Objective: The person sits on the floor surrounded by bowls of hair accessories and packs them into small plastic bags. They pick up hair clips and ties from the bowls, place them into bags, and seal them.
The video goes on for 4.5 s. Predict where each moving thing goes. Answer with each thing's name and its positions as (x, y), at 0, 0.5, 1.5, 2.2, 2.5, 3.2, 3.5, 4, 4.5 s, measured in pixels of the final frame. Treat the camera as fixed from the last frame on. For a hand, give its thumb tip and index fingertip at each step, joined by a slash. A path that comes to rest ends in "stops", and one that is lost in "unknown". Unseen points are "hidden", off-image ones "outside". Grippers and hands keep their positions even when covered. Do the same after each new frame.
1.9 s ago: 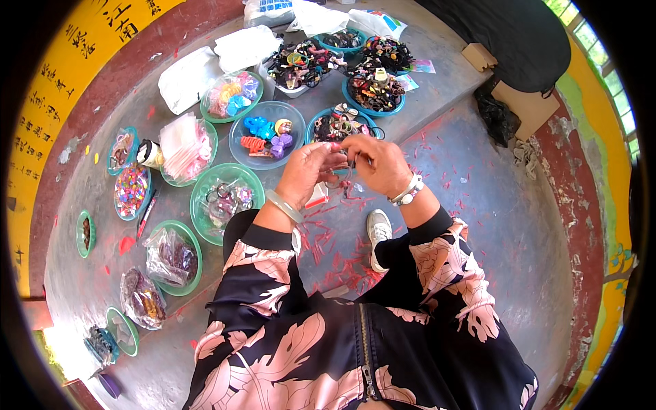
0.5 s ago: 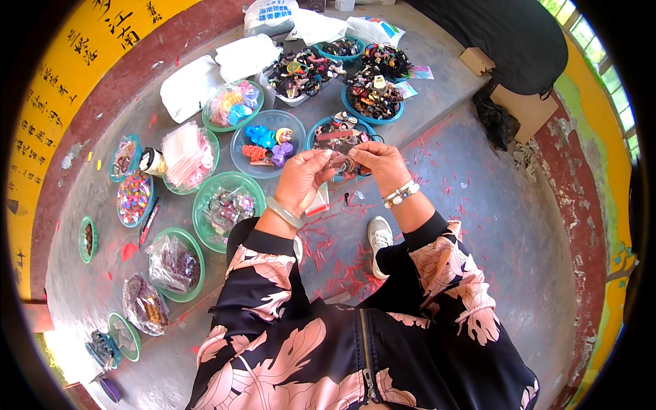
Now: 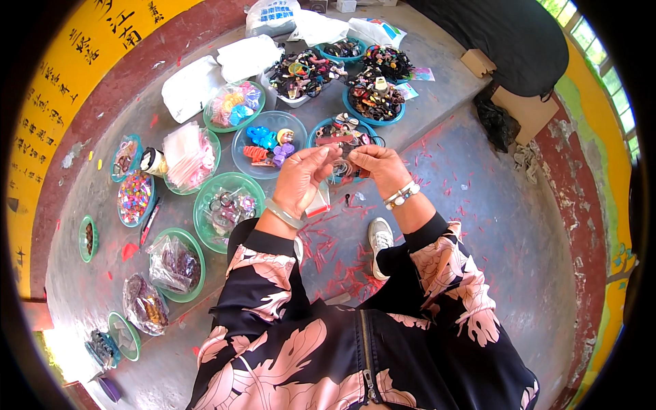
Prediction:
left hand: (322, 151)/(333, 148) (329, 155)/(337, 152) (339, 173)/(341, 169) (339, 178)/(343, 172) (340, 180)/(344, 174) (339, 178)/(343, 176) (341, 167)/(345, 168) (341, 168)/(343, 165) (339, 178)/(346, 175)
right hand: (352, 155)/(349, 157) (354, 154)/(350, 154) (346, 172)/(347, 170) (346, 175)/(349, 173) (346, 176)/(349, 173) (346, 175)/(348, 173) (351, 163)/(349, 159) (350, 168)/(350, 166) (348, 179)/(349, 174)

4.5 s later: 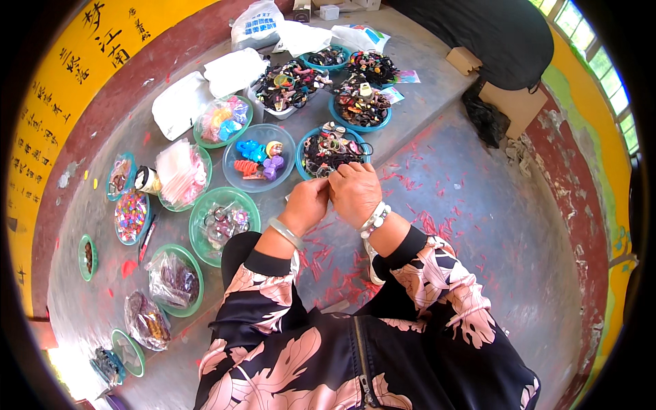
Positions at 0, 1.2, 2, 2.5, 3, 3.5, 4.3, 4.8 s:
thin red adhesive backing strip: hidden hidden (337, 171) (381, 156) (421, 164) hidden hidden hidden
left hand: (327, 188)/(333, 184) (327, 177)/(330, 174) (327, 176)/(332, 173) (310, 168)/(320, 167) (312, 169)/(322, 168) (314, 170)/(323, 170) (314, 169)/(325, 169) (317, 171)/(329, 169)
right hand: (335, 189)/(336, 183) (335, 177)/(337, 173) (345, 170)/(344, 168) (396, 151)/(394, 152) (426, 169)/(426, 165) (426, 152)/(425, 164) (403, 155)/(398, 154) (346, 178)/(346, 176)

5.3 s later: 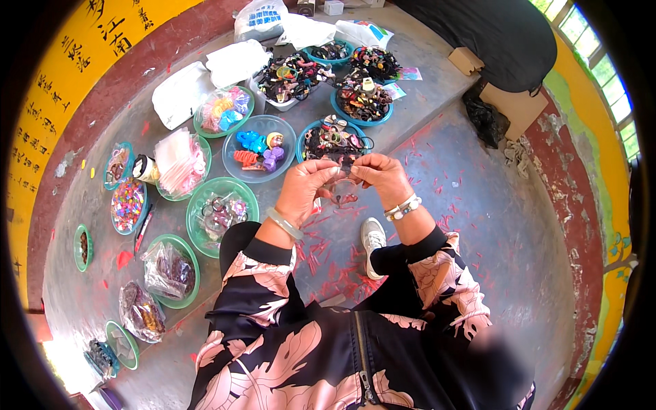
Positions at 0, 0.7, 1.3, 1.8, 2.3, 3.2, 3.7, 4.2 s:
small clear bag containing a hair tie: (343, 184) (346, 187) (344, 186) (344, 187) (346, 186) (350, 188) (318, 186) (195, 250)
left hand: (333, 169)/(337, 165) (326, 168)/(336, 163) (329, 168)/(333, 167) (336, 170)/(340, 170) (333, 167)/(340, 166) (338, 173)/(341, 176) (301, 180)/(306, 182) (186, 246)/(188, 245)
right hand: (355, 169)/(353, 165) (361, 165)/(353, 162) (359, 166)/(350, 162) (351, 168)/(349, 167) (356, 166)/(354, 166) (361, 161)/(359, 167) (362, 152)/(359, 159) (361, 155)/(357, 164)

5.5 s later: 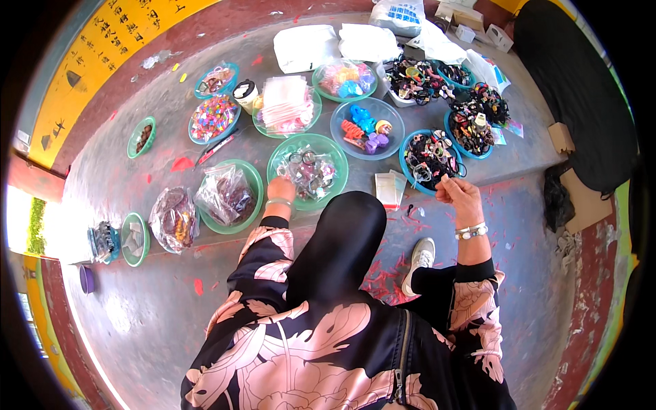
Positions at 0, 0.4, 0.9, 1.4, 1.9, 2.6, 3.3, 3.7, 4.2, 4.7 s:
left hand: (287, 179)/(287, 182) (283, 163)/(288, 163) (268, 182)/(270, 187) (283, 195)/(281, 199) (287, 195)/(289, 203) (284, 189)/(288, 188) (289, 196)/(296, 191) (300, 199)/(303, 198) (316, 170)/(296, 151) (320, 170)/(298, 151)
right hand: (447, 177)/(440, 187) (442, 179)/(436, 188) (438, 181)/(433, 190) (433, 182)/(429, 191) (430, 183)/(427, 192) (426, 188)/(422, 196) (422, 190)/(420, 198) (421, 193)/(419, 200) (418, 196)/(417, 203) (419, 198)/(419, 205)

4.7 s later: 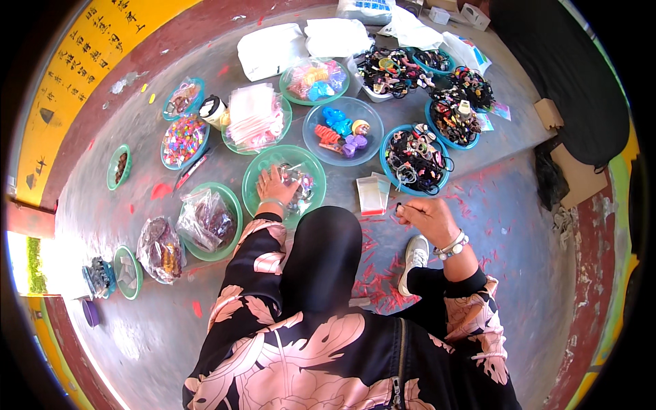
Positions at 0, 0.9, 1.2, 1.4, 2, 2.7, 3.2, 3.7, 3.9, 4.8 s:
stack of small plastic bags with red edges: (370, 196) (370, 196) (370, 196) (370, 196) (375, 192) (422, 181) (391, 166) (395, 165) stops
left hand: (297, 182)/(272, 165) (376, 175)/(365, 178) (351, 202)/(349, 204) (349, 200)/(347, 201) (367, 195)/(366, 195) (406, 176)/(407, 170) (375, 156)/(379, 145) (379, 156)/(381, 142) unknown
right hand: (402, 210)/(403, 215) (444, 185)/(436, 194) (444, 190)/(435, 198) (440, 191)/(431, 199) (431, 189)/(425, 197) (423, 188)/(420, 189) (411, 185)/(413, 194) (412, 180)/(414, 192) (411, 182)/(413, 188) (410, 184)/(409, 185)

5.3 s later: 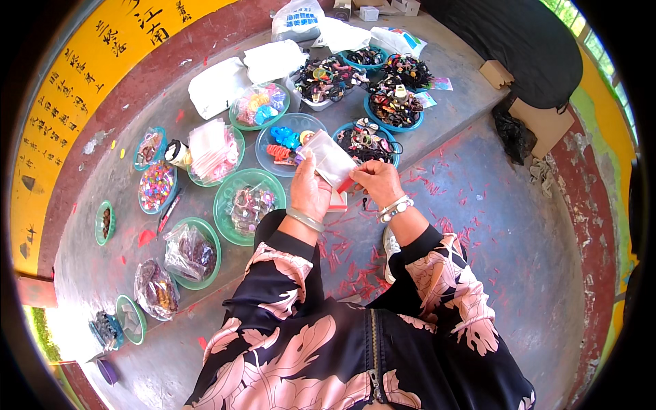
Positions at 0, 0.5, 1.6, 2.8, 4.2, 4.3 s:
stack of small plastic bags with red edges: (329, 160) (328, 162) (331, 162) (320, 188) (342, 200) (342, 200)
empty clear bag with red strip: (333, 158) (331, 161) (334, 162) (367, 150) (368, 159) (363, 156)
left hand: (309, 151)/(322, 143) (308, 152)/(318, 144) (309, 153)/(325, 145) (312, 179)/(313, 175) (355, 165)/(360, 163) (350, 163)/(357, 160)
right hand: (353, 173)/(355, 176) (354, 173)/(357, 168) (353, 174)/(348, 183) (387, 159)/(384, 161) (395, 143)/(389, 157) (391, 145)/(388, 156)

